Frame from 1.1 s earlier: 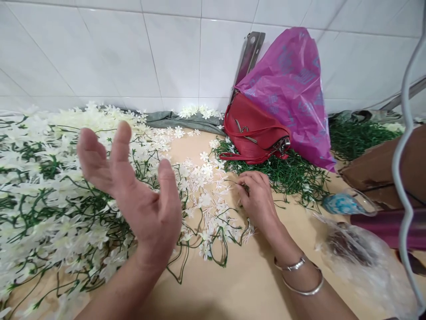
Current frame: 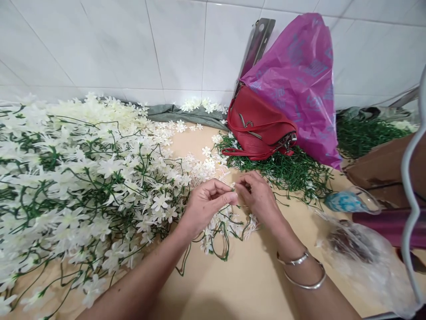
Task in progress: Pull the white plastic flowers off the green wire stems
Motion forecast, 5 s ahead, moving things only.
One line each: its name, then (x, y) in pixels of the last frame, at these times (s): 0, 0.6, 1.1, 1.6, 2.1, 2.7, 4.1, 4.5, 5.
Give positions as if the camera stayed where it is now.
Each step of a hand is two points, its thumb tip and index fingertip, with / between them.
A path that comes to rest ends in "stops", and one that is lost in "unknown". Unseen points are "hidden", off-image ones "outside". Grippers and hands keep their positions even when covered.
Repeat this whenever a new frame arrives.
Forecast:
left hand: (237, 192)/(230, 194) (227, 187)/(224, 188) (223, 188)/(224, 189) (224, 189)/(225, 192) (224, 189)/(224, 192) (212, 187)/(218, 183) (213, 181)/(213, 182) (218, 184)/(219, 186) (219, 183)/(219, 186)
right hand: (238, 184)/(237, 188) (234, 184)/(236, 185) (232, 191)/(234, 193) (233, 190)/(235, 194) (232, 188)/(234, 193) (243, 170)/(238, 167) (225, 188)/(228, 187) (225, 188)/(226, 192) (224, 189)/(224, 195)

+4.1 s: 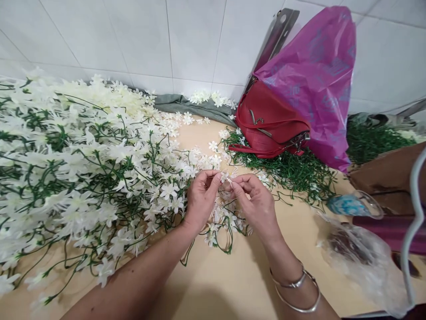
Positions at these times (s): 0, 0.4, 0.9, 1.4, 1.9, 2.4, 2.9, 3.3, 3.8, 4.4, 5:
white plastic flower: (225, 178) (228, 182) (229, 182) (231, 182) (235, 180) (239, 179) (240, 183) (241, 187) (240, 187) (241, 186) (242, 184)
left hand: (221, 176)/(220, 177) (226, 179)/(226, 181) (227, 178)/(227, 181) (232, 179)/(231, 183) (230, 178)/(231, 176) (230, 176)/(224, 175) (235, 181)/(231, 183) (237, 184)/(235, 187) (239, 186)/(236, 191) (239, 185)/(235, 191) (236, 183)/(232, 188)
right hand: (234, 183)/(236, 182) (232, 184)/(233, 188) (231, 185)/(232, 190) (232, 183)/(235, 185) (240, 181)/(237, 182) (242, 177)/(242, 179) (242, 181)/(240, 186) (243, 186)/(242, 193) (240, 188)/(239, 192) (243, 183)/(239, 182) (243, 185)/(243, 183)

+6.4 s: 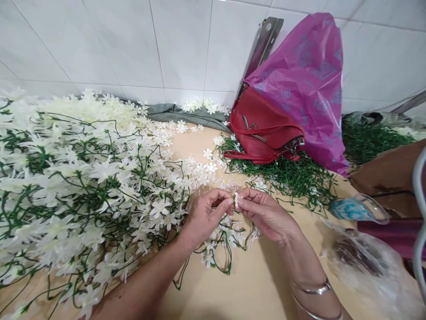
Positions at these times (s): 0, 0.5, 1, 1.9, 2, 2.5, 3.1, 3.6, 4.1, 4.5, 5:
green wire stem: (184, 268) (183, 270) (183, 270) (182, 271) (182, 270) (184, 267) (179, 276) (179, 276) (182, 269) stops
left hand: (232, 200)/(232, 205) (231, 198)/(232, 203) (230, 198)/(231, 199) (208, 184)/(210, 187) (208, 184)/(212, 188) (208, 182)/(211, 177) (226, 194)/(227, 185) (206, 184)/(211, 173) (202, 186)/(212, 182) (205, 183)/(211, 179) (207, 184)/(212, 178)
right hand: (238, 201)/(241, 202) (233, 201)/(239, 202) (236, 197)/(237, 196) (228, 187)/(226, 188) (233, 185)/(232, 188) (243, 185)/(236, 188) (227, 198)/(231, 196) (233, 178)/(227, 180) (240, 164)/(241, 165) (252, 185)/(250, 189) (237, 169)/(235, 164)

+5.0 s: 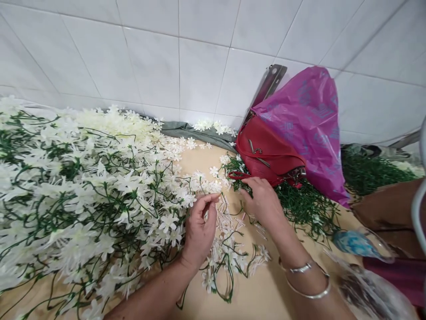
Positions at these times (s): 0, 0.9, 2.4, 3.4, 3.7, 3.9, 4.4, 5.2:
left hand: (214, 203)/(219, 197) (213, 203)/(218, 197) (221, 203)/(218, 202) (225, 209)/(230, 205) (225, 208)/(229, 205) (224, 207)/(226, 203) (223, 206)/(225, 205) (226, 204)/(227, 202)
right hand: (243, 189)/(240, 184) (255, 200)/(254, 204) (247, 216)/(246, 216) (225, 212)/(234, 216) (226, 209)/(231, 214) (226, 207)/(229, 211) (227, 206)/(228, 210) (233, 204)/(233, 205)

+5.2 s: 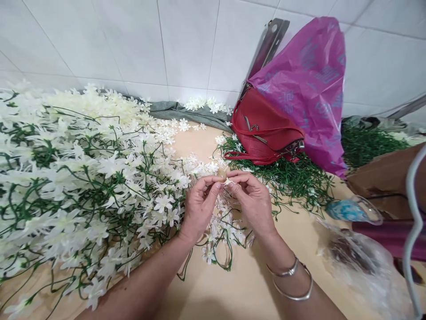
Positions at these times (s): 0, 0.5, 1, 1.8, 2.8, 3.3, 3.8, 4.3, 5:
white plastic flower: (227, 181) (224, 186) (229, 184) (236, 185) (231, 190) (232, 189) (231, 192) hidden hidden
left hand: (222, 182)/(223, 181) (214, 189)/(216, 185) (227, 189)/(232, 185) (218, 184)/(225, 181) (226, 192)/(230, 197) (225, 190)/(229, 193) (225, 194)/(229, 200) (202, 182)/(168, 153) (189, 147)/(176, 90)
right hand: (229, 182)/(229, 183) (226, 183)/(230, 186) (232, 183)/(234, 184) (237, 183)/(237, 183) (230, 190)/(232, 193) (236, 186)/(232, 185) (230, 193)/(235, 196) (250, 175)/(249, 178) (241, 181)/(234, 185)

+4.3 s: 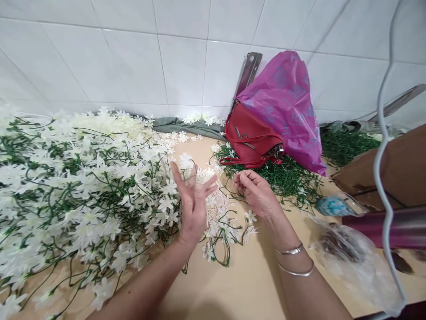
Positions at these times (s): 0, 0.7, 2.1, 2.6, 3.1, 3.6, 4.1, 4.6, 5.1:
white plastic flower: hidden hidden hidden (216, 194) (226, 186) (226, 190) (242, 183) (240, 185) (236, 189)
left hand: (198, 181)/(170, 160) (185, 153)/(175, 116) (215, 182)/(220, 176) (212, 195)/(215, 197) (228, 186)/(225, 187) (229, 187)/(228, 194) (217, 183)/(219, 178) (226, 186)/(223, 192) (225, 194)/(231, 196)
right hand: (240, 175)/(240, 179) (235, 183)/(229, 187) (233, 186)/(232, 186) (233, 186)/(234, 186) (232, 189)/(233, 190) (230, 190)/(230, 189) (243, 180)/(244, 182) (241, 184)/(242, 185) (236, 188)/(237, 188)

